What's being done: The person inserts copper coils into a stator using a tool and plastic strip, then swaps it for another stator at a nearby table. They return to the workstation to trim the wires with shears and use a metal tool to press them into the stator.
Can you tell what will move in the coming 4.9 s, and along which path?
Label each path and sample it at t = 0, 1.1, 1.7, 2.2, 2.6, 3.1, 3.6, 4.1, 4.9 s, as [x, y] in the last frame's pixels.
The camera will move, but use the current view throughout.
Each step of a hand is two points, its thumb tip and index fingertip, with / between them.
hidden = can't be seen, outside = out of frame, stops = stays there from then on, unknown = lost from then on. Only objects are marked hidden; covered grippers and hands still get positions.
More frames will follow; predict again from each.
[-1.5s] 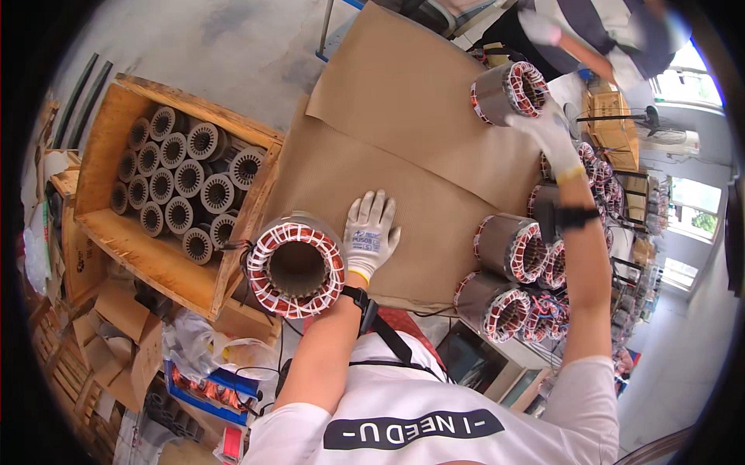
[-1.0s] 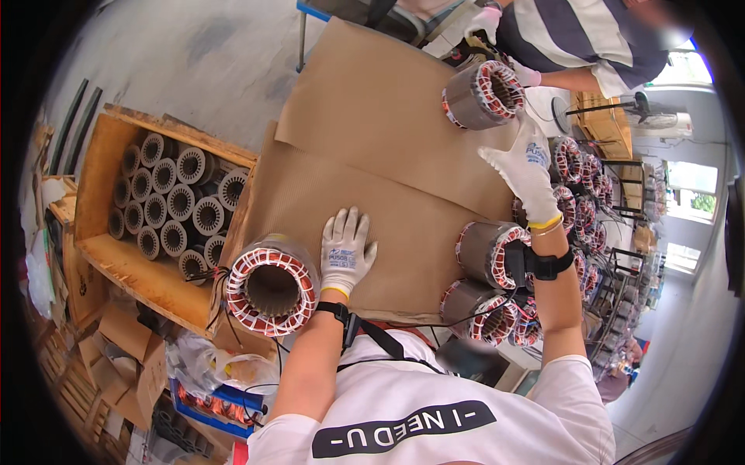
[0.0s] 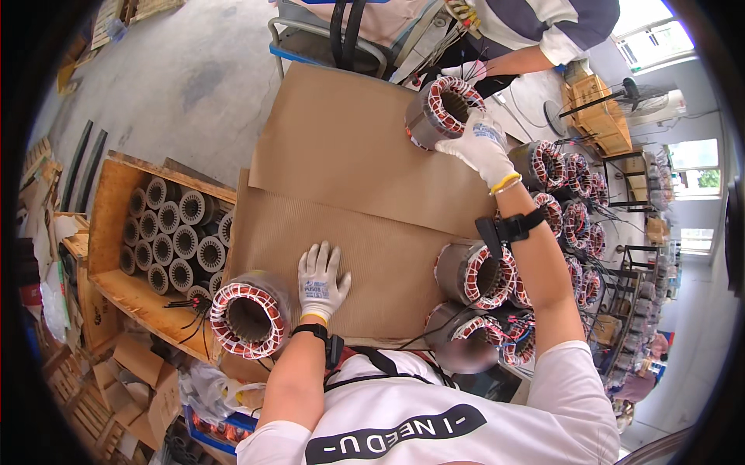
white-laced stator with lead wires: [442, 114] [428, 157] [389, 184] [367, 247] [357, 283] [346, 291] [340, 299] [337, 293] [323, 304]
left hand: [346, 276]/[337, 249] [350, 273]/[340, 247] [354, 169]/[323, 146] [340, 250]/[324, 239] [346, 322]/[302, 293] [357, 391]/[358, 368] [290, 322]/[278, 306] [304, 305]/[308, 297] [304, 280]/[314, 280]
right hand: [441, 146]/[473, 113] [468, 169]/[444, 154] [413, 204]/[403, 207] [414, 267]/[394, 257] [387, 310]/[380, 307] [377, 333]/[372, 325] [374, 343]/[366, 331] [372, 338]/[370, 328] [372, 335]/[358, 325]

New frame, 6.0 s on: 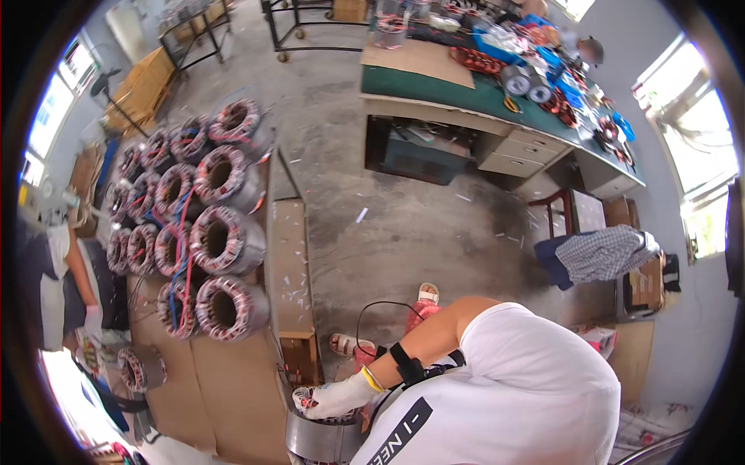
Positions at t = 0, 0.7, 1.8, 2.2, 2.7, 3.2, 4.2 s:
white-laced stator with lead wires: [322, 430] [517, 222] [596, 147] [595, 135] stops
left hand: [301, 454]/[311, 442] [490, 199]/[495, 209] [591, 132]/[588, 141] [594, 121]/[586, 128] [591, 120]/[585, 128] stops
right hand: [328, 403]/[321, 401] [537, 210]/[525, 222] [604, 157]/[600, 156] [596, 144]/[595, 142] [603, 141]/[596, 138] [600, 161]/[610, 158] [595, 144]/[598, 138]

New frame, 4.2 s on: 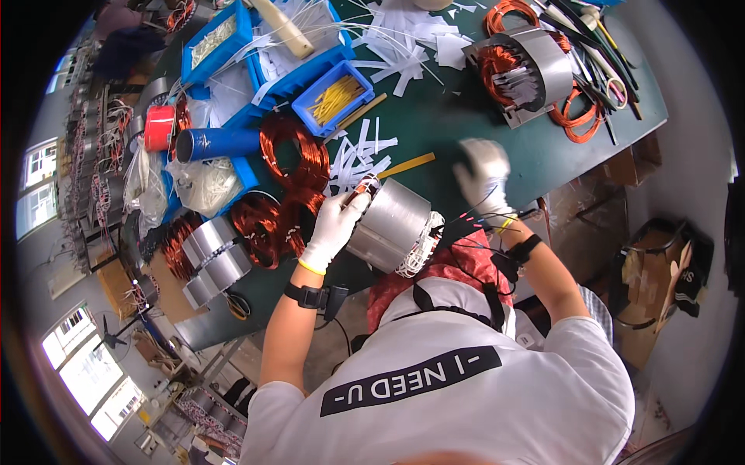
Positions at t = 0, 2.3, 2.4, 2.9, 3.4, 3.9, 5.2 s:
white-laced stator with lead wires: [392, 227] [406, 137] [414, 122] [407, 130] [421, 134] [420, 151] [389, 217]
needle-nose pliers with black and red handles: hidden hidden hidden hidden [638, 35] [550, 171] [469, 218]
left hand: [366, 197]/[360, 211] [355, 122]/[361, 109] [369, 100]/[376, 88] [368, 107]/[371, 95] [426, 138]/[350, 111] [422, 167]/[369, 145] [422, 229]/[401, 229]
right hand: [461, 164]/[469, 141] [543, 9]/[548, 8] [572, 11]/[574, 7] [585, 13]/[582, 6] [638, 56]/[631, 45] [575, 180]/[548, 182] [495, 224]/[486, 217]

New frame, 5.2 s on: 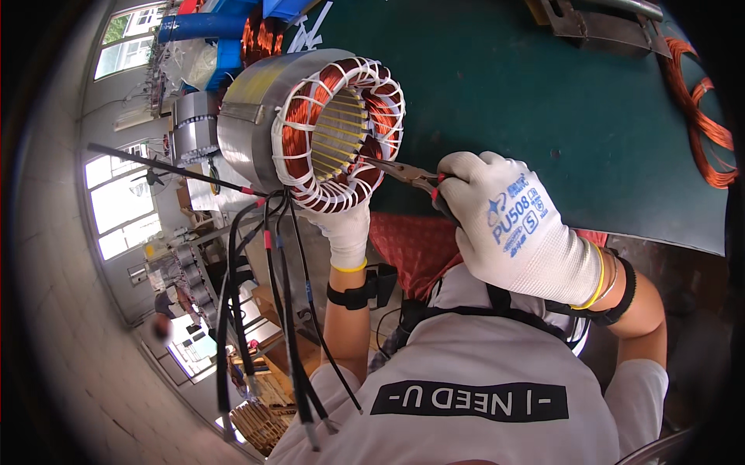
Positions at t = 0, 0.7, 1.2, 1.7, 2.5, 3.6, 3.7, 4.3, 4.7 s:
white-laced stator with lead wires: [309, 128] [321, 120] [318, 113] [324, 117] [372, 24] [379, 18] [379, 21] stops
needle-nose pliers with black and red handles: [421, 179] [396, 174] [421, 175] [594, 128] [607, 108] stops
thin yellow slot strip: hidden hidden [366, 160] [543, 44] stops
left hand: [367, 169]/[319, 151] [303, 195]/[280, 170] [216, 109]/[238, 88] [246, 132]/[236, 112] [256, 41]/[277, 23] [254, 35]/[292, 34] [256, 33]/[294, 34] [277, 36]/[304, 45] [290, 36]/[305, 41]
right hand: [465, 218]/[454, 194] [451, 217]/[443, 193] [480, 216]/[480, 196] [611, 177]/[619, 155] [434, 363]/[454, 348] unknown

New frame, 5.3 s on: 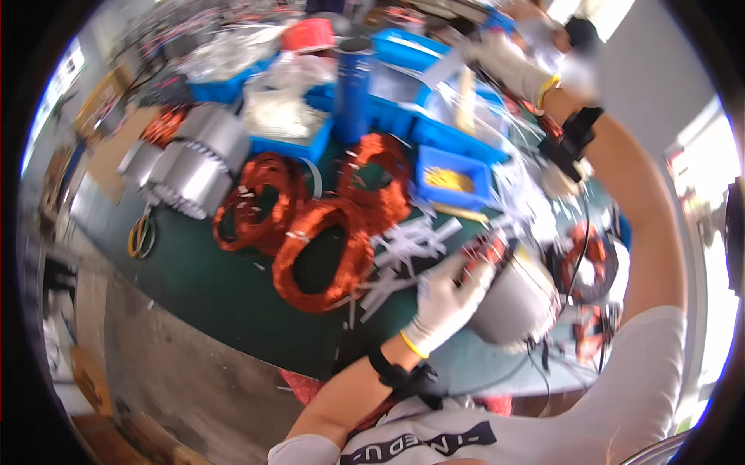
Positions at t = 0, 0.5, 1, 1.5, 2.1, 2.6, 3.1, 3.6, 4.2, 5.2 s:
white-laced stator with lead wires: [510, 293] [489, 279] [489, 279] [489, 279] [489, 279] [489, 279] [505, 275] [505, 276] [521, 301] [521, 301]
white insulation paper piece: [443, 67] [666, 385] [580, 273] [573, 270] [572, 278] [595, 272] [230, 223] [279, 199] [336, 176] [576, 249]
yellow-handled scissors: [142, 232] [142, 232] [142, 232] [142, 232] [142, 232] [142, 232] [142, 232] [147, 217] [295, 270] [598, 278]
left hand: [492, 264]/[486, 271] [546, 266]/[546, 238] [589, 273]/[566, 269] [582, 272]/[566, 263] [580, 274]/[568, 272] [602, 275]/[590, 274] [246, 242]/[217, 193] [149, 226]/[138, 228] [298, 310]/[297, 278] [602, 224]/[592, 225]
right hand: [476, 59]/[480, 54] [683, 386]/[688, 365] [636, 304]/[638, 291] [631, 320]/[631, 313] [616, 316]/[618, 313] [647, 313]/[653, 303] [551, 318]/[558, 281] [535, 314]/[554, 281] [585, 301]/[584, 278] [588, 292]/[585, 279]

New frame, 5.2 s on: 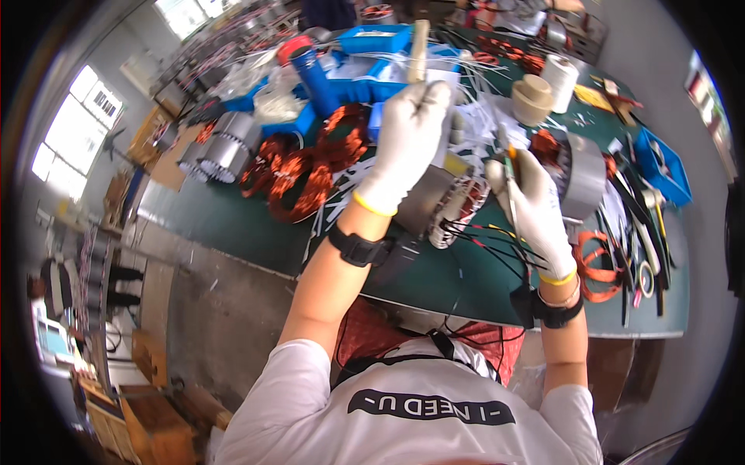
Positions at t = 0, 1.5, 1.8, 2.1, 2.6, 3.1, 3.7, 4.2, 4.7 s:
white-laced stator with lead wires: [440, 200] [440, 200] [440, 200] [440, 200] [440, 200] [440, 200] [440, 200] [429, 197] [384, 224]
white insulation paper piece: [442, 122] [465, 130] [467, 75] [488, 101] [500, 107] [416, 114] [458, 192] [481, 245] [502, 264]
yellow-handled scissors: [508, 153] [508, 154] [520, 168] [514, 162] [521, 169] [670, 255] [650, 282] stops
left hand: [448, 90]/[461, 101] [472, 103]/[485, 120] [449, 77]/[453, 67] [476, 100]/[482, 91] [487, 110]/[496, 99] [404, 111]/[407, 103] [532, 128]/[528, 107] [361, 140]/[375, 149] [330, 221]/[309, 191]
right hand: [493, 166]/[505, 164] [487, 167]/[504, 178] [504, 186]/[508, 192] [500, 177]/[499, 186] [501, 183]/[503, 199] [665, 256]/[669, 262] [609, 206]/[588, 172] [477, 244]/[470, 245] [565, 268]/[573, 254]

